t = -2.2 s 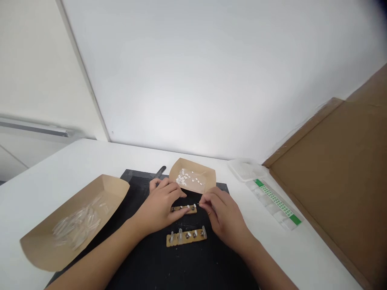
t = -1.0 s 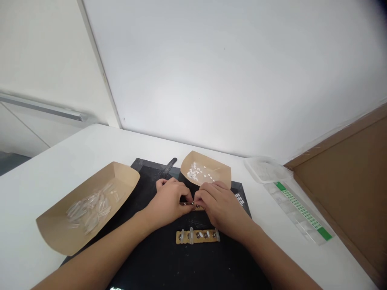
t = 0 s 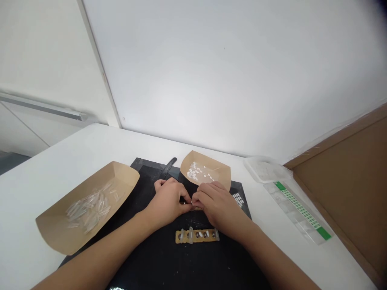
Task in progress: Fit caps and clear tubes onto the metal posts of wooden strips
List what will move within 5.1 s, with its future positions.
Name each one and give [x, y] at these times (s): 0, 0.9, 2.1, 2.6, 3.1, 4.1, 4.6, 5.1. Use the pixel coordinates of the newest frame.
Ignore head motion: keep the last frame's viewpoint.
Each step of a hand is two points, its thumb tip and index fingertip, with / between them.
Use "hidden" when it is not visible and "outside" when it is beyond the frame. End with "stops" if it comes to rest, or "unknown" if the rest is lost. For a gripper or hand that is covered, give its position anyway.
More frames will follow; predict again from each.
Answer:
small clear sheet of white adhesive dots: [238, 199] [238, 199] [238, 199] [235, 202] [233, 196] [232, 195] [224, 194] [224, 194]
left hand: [196, 205]/[191, 208] [198, 205]/[191, 207] [192, 206]/[192, 208] [192, 206]/[191, 208] [192, 207]/[192, 208] [183, 213]/[186, 203] [182, 208]/[183, 202] [183, 208]/[181, 206]
right hand: [198, 199]/[197, 204] [202, 198]/[202, 200] [244, 207]/[241, 205] [242, 202]/[239, 204] [242, 197]/[241, 202] [246, 198]/[245, 202] [245, 195]/[243, 199] [249, 186]/[248, 191]

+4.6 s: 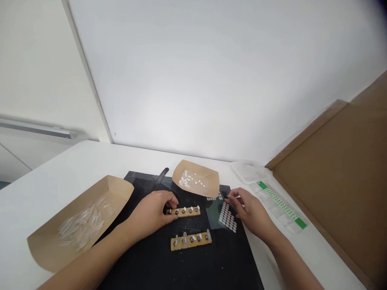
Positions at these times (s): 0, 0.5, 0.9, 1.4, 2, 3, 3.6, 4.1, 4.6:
left hand: [175, 216]/[176, 210] [176, 215]/[175, 214] [180, 214]/[179, 216] [180, 214]/[180, 218] [181, 213]/[181, 217] [178, 214]/[178, 218] [179, 213]/[180, 216] [177, 214]/[178, 218] [178, 214]/[177, 219]
right hand: [231, 196]/[231, 201] [233, 188]/[233, 193] [190, 206]/[189, 212] [184, 206]/[184, 212] [183, 207]/[183, 212] [179, 212]/[184, 216] [208, 192]/[206, 197] [233, 193]/[233, 197] [226, 201]/[225, 200]

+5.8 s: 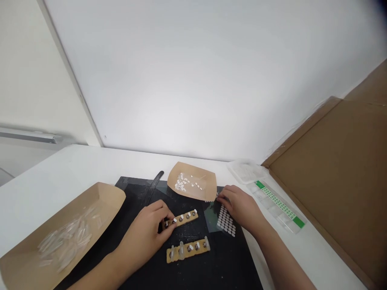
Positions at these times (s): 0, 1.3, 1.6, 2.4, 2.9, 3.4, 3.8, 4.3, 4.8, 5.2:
wooden strip with metal posts and white caps: [183, 218] [181, 220] [181, 220] [169, 224] hidden hidden hidden hidden hidden hidden
left hand: [173, 221]/[173, 226] [164, 227]/[168, 228] [164, 228]/[168, 229] [165, 225]/[168, 227] [164, 227]/[168, 227] [165, 226]/[168, 227] [166, 226]/[168, 228] stops
right hand: [220, 197]/[220, 201] [236, 193]/[237, 196] [213, 200]/[213, 204] [170, 220]/[172, 225] stops

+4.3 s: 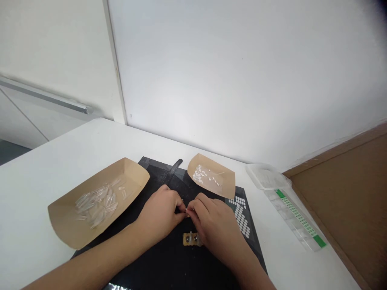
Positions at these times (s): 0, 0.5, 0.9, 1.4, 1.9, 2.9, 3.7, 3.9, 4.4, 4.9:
right hand: [191, 209]/[192, 214] [191, 208]/[192, 214] [192, 210]/[191, 215] [194, 210]/[192, 216] [193, 210]/[192, 215] [195, 211]/[189, 207] [204, 211]/[211, 212] [221, 203]/[228, 211] [199, 211]/[200, 214] [190, 212]/[192, 214]

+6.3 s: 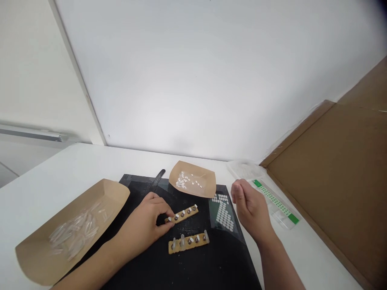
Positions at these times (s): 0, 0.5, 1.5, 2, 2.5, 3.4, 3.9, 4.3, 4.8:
left hand: [173, 222]/[174, 222] [175, 222]/[174, 224] [169, 216]/[178, 220] [166, 220]/[170, 229] [172, 217]/[175, 225] [171, 218]/[178, 224] stops
right hand: [235, 184]/[235, 200] [249, 183]/[250, 176] [254, 181]/[246, 178] [255, 179]/[247, 182] [242, 184]/[236, 178] [202, 205]/[198, 204] [198, 206]/[199, 211] [197, 205]/[198, 211] [196, 205]/[195, 208]

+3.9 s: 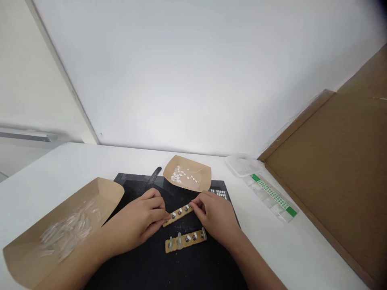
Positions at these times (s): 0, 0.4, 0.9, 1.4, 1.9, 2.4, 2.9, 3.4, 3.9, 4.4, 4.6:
wooden strip with metal posts and white caps: [178, 213] [178, 214] [178, 214] [177, 214] [177, 213] [175, 214] [175, 215] stops
right hand: [195, 203]/[196, 208] [194, 202]/[195, 208] [192, 202]/[192, 205] [189, 206]/[190, 210] [189, 205]/[190, 209] [182, 210]/[183, 212] [183, 209]/[185, 214] [179, 214]/[178, 217] stops

